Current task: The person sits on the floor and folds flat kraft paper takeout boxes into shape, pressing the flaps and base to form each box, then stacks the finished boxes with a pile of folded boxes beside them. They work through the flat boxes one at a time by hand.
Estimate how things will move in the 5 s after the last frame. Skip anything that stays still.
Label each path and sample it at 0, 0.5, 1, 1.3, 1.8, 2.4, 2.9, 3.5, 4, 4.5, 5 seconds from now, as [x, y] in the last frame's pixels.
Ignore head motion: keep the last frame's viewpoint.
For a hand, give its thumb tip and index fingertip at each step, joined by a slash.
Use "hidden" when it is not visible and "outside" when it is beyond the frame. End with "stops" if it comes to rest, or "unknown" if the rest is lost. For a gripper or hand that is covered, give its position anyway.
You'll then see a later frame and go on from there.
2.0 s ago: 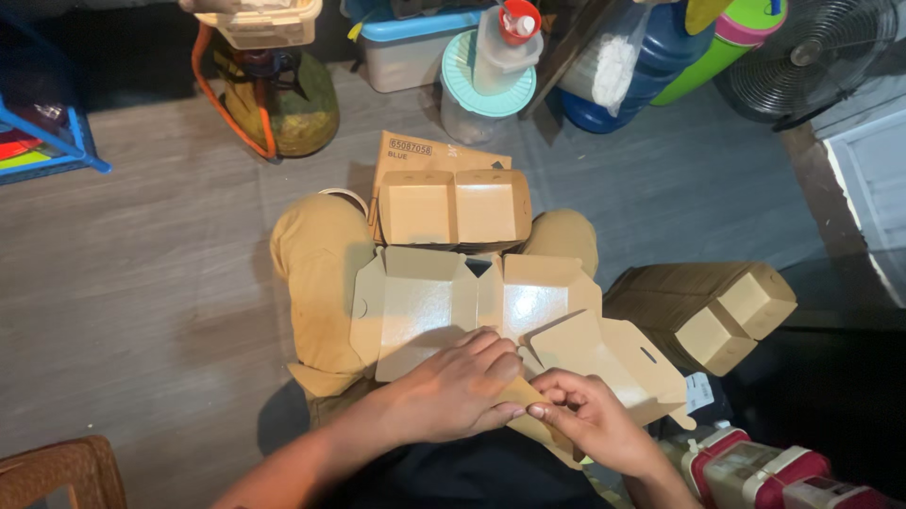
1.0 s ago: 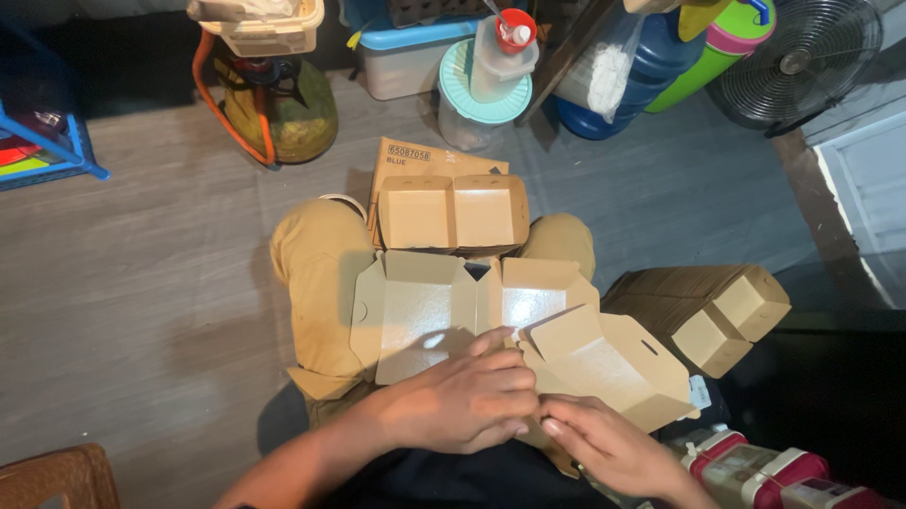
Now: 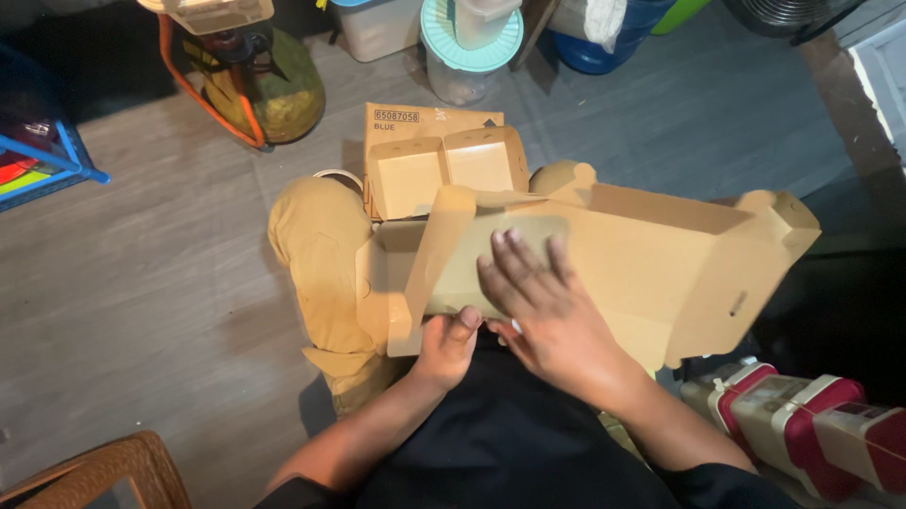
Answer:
kraft paper clamshell takeout box: [587, 276] [535, 287] [580, 281] [569, 252] [559, 259] [563, 272] [537, 283] [543, 290] [578, 288] [555, 309] [487, 315]
left hand: [467, 306]/[486, 299] [471, 300]/[443, 225] [518, 340]/[545, 281] [533, 357]/[529, 335] [513, 317]/[514, 318] [521, 320]/[507, 315] [522, 362]/[504, 233] [523, 367]/[522, 265] [543, 362]/[526, 231] [495, 309]/[492, 262] [487, 307]/[478, 258]
right hand: [497, 330]/[487, 263] [515, 366]/[480, 314] [567, 292]/[566, 277] [584, 304]/[578, 279] [546, 322]/[546, 299] [542, 327]/[539, 305] [544, 340]/[532, 313] [522, 363]/[514, 330] [523, 322]/[518, 307] [525, 306]/[521, 283] [603, 263]/[575, 241]

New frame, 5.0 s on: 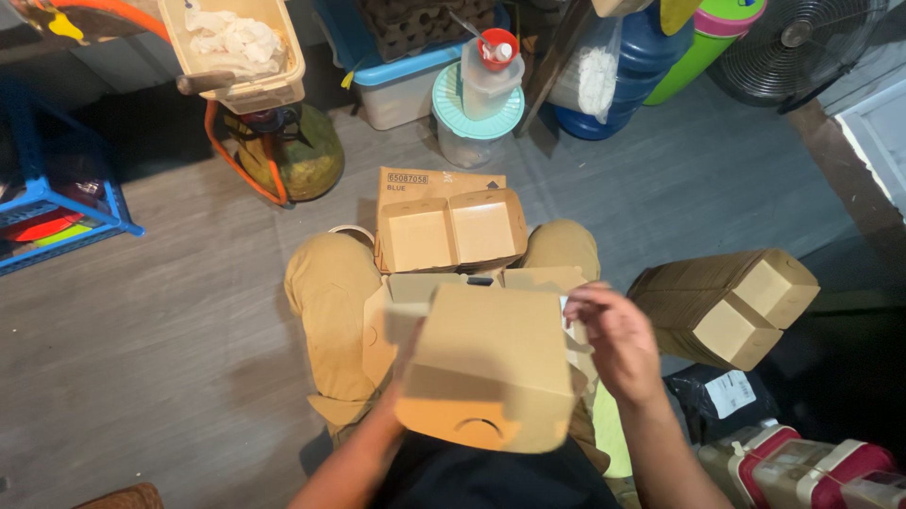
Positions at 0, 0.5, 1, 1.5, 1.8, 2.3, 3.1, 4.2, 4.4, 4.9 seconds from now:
kraft paper clamshell takeout box: [488, 368] [545, 366] [543, 335] [494, 325] [542, 317] [541, 311] [544, 309] [566, 317] stops
left hand: [488, 359]/[479, 310] [495, 365]/[490, 342] [502, 348]/[507, 356] [475, 338]/[487, 322] [482, 331]/[490, 311] [481, 338]/[488, 324] [447, 338]/[479, 303] [496, 344]/[482, 344] [501, 347]/[489, 346] [505, 361]/[490, 352]
right hand: [600, 317]/[574, 295] [553, 340]/[534, 317] [577, 300]/[554, 288] [546, 318]/[510, 311] [526, 350]/[505, 343] [541, 327]/[539, 308] [545, 341]/[527, 321] [527, 344]/[524, 322] [531, 349]/[525, 327] [531, 352]/[523, 332]

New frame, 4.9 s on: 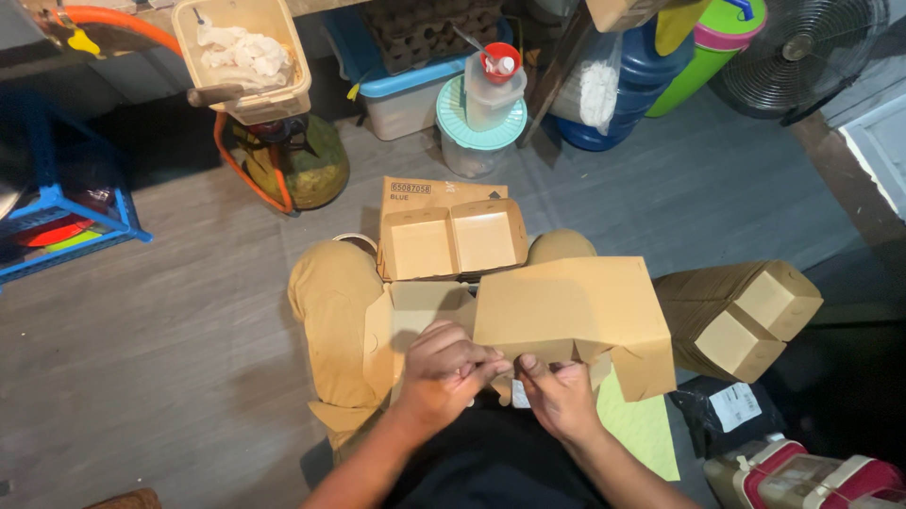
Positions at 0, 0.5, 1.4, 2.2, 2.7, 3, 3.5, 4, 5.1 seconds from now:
kraft paper clamshell takeout box: [569, 322] [550, 331] [517, 317] [449, 346] [435, 362] [442, 362] [433, 374] [451, 377] [454, 387]
left hand: [504, 370]/[490, 360] [495, 369]/[477, 330] outside [437, 472]/[425, 414] [431, 422]/[416, 374] [419, 418]/[407, 370] [423, 411]/[403, 390] [458, 435]/[450, 404] [448, 439]/[444, 413]
right hand: [531, 361]/[523, 341] [520, 374]/[510, 370] [510, 374]/[508, 334] [462, 427]/[462, 390] [457, 438]/[447, 418] [453, 428]/[432, 415] [456, 415]/[451, 403] [465, 407]/[461, 406] [464, 416]/[461, 418]

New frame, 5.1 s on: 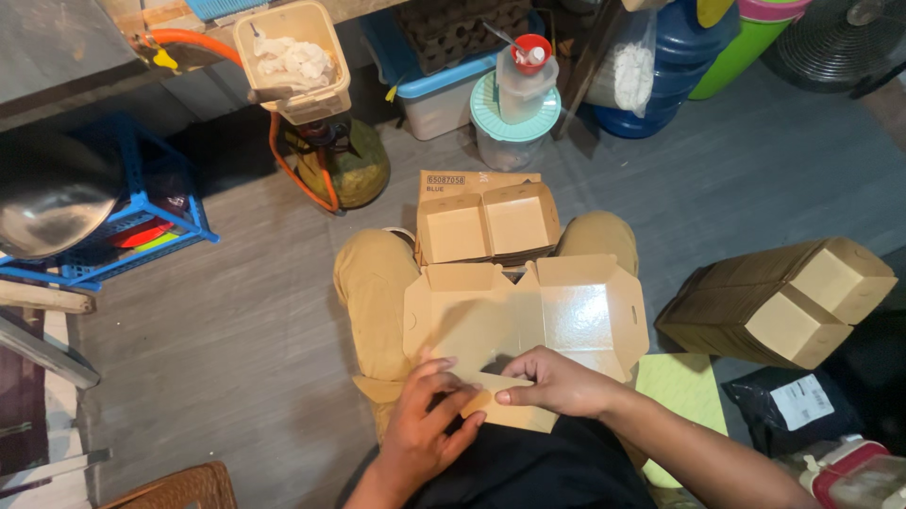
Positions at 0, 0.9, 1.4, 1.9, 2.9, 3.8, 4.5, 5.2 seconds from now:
kraft paper clamshell takeout box: [488, 368] [497, 373] [498, 370] [502, 372] [525, 373] [535, 377] [542, 367] [562, 360]
left hand: [482, 415]/[477, 390] [479, 423]/[486, 403] [481, 417]/[482, 406] [483, 412]/[486, 399] [507, 419]/[502, 391] [517, 428]/[504, 330] [527, 394]/[500, 311] [527, 429]/[511, 314]
right hand: [500, 397]/[497, 400] [501, 393]/[500, 408] [506, 391]/[499, 400] [511, 390]/[508, 403] [536, 398]/[523, 400] [535, 409]/[524, 415] [544, 394]/[532, 388] [590, 350]/[568, 316]

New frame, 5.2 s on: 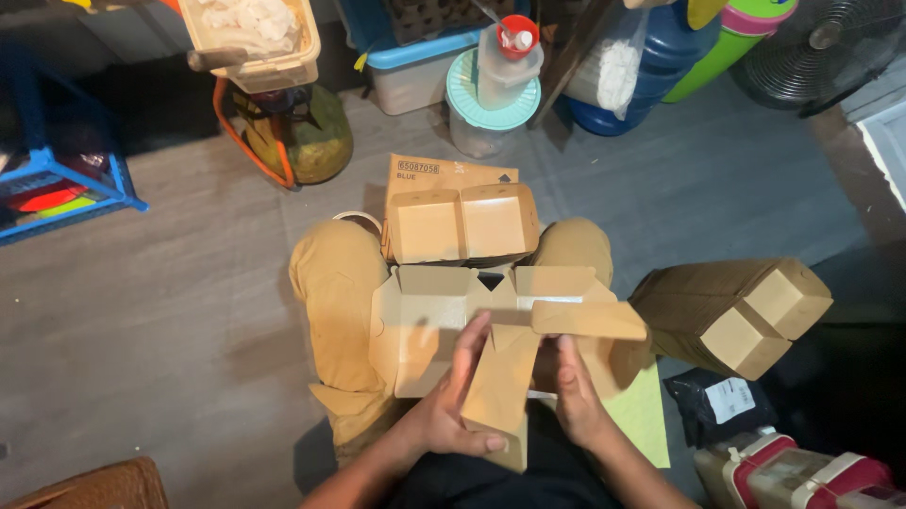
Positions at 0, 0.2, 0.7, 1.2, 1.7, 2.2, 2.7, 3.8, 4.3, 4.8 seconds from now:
kraft paper clamshell takeout box: [531, 368] [539, 380] [566, 359] [551, 388] [549, 389] [554, 395] [558, 411] [562, 414] [557, 383] [569, 344]
left hand: [496, 443]/[483, 320] [494, 422]/[516, 324] [495, 373]/[478, 302] [501, 408]/[509, 349] [491, 416]/[492, 386] [516, 434]/[486, 377] [510, 420]/[502, 389] [521, 447]/[513, 414] [542, 418]/[534, 378] [509, 394]/[524, 382]
right hand: [558, 358]/[536, 320] [536, 367]/[547, 333] [522, 421]/[529, 343] [516, 413]/[529, 416] [514, 420]/[524, 425] [521, 415]/[526, 415] [526, 411]/[522, 414] [538, 433]/[533, 425] [576, 377]/[572, 369] [583, 377]/[578, 376]

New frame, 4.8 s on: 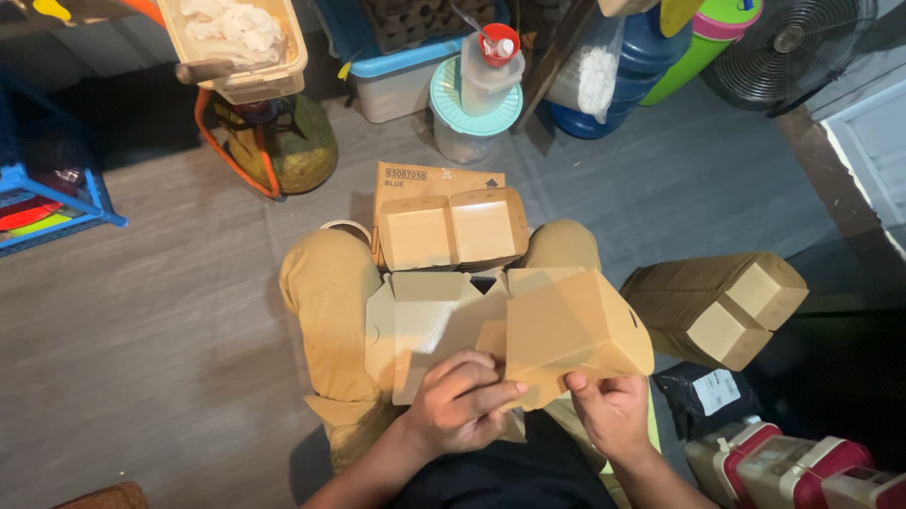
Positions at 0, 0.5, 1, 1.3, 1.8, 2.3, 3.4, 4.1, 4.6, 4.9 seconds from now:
kraft paper clamshell takeout box: [563, 344] [552, 336] [537, 338] [540, 333] [541, 337] [541, 336] [514, 356] [426, 343] [370, 348] [442, 312]
left hand: [507, 395]/[522, 383] [520, 401]/[506, 384] [500, 371]/[479, 371] [501, 378]/[488, 375] [507, 395]/[483, 383] [516, 391]/[486, 389] [520, 424]/[485, 327] [322, 309]/[389, 267] [318, 306]/[401, 271] [385, 255]/[436, 252]
right hand: [577, 375]/[572, 374] [543, 385]/[537, 378] [525, 388]/[520, 368] [529, 383]/[528, 357] [530, 387]/[521, 371] [535, 391]/[523, 369] [527, 413]/[505, 393] [617, 379]/[648, 341] [531, 331]/[543, 289] [512, 285]/[520, 221]

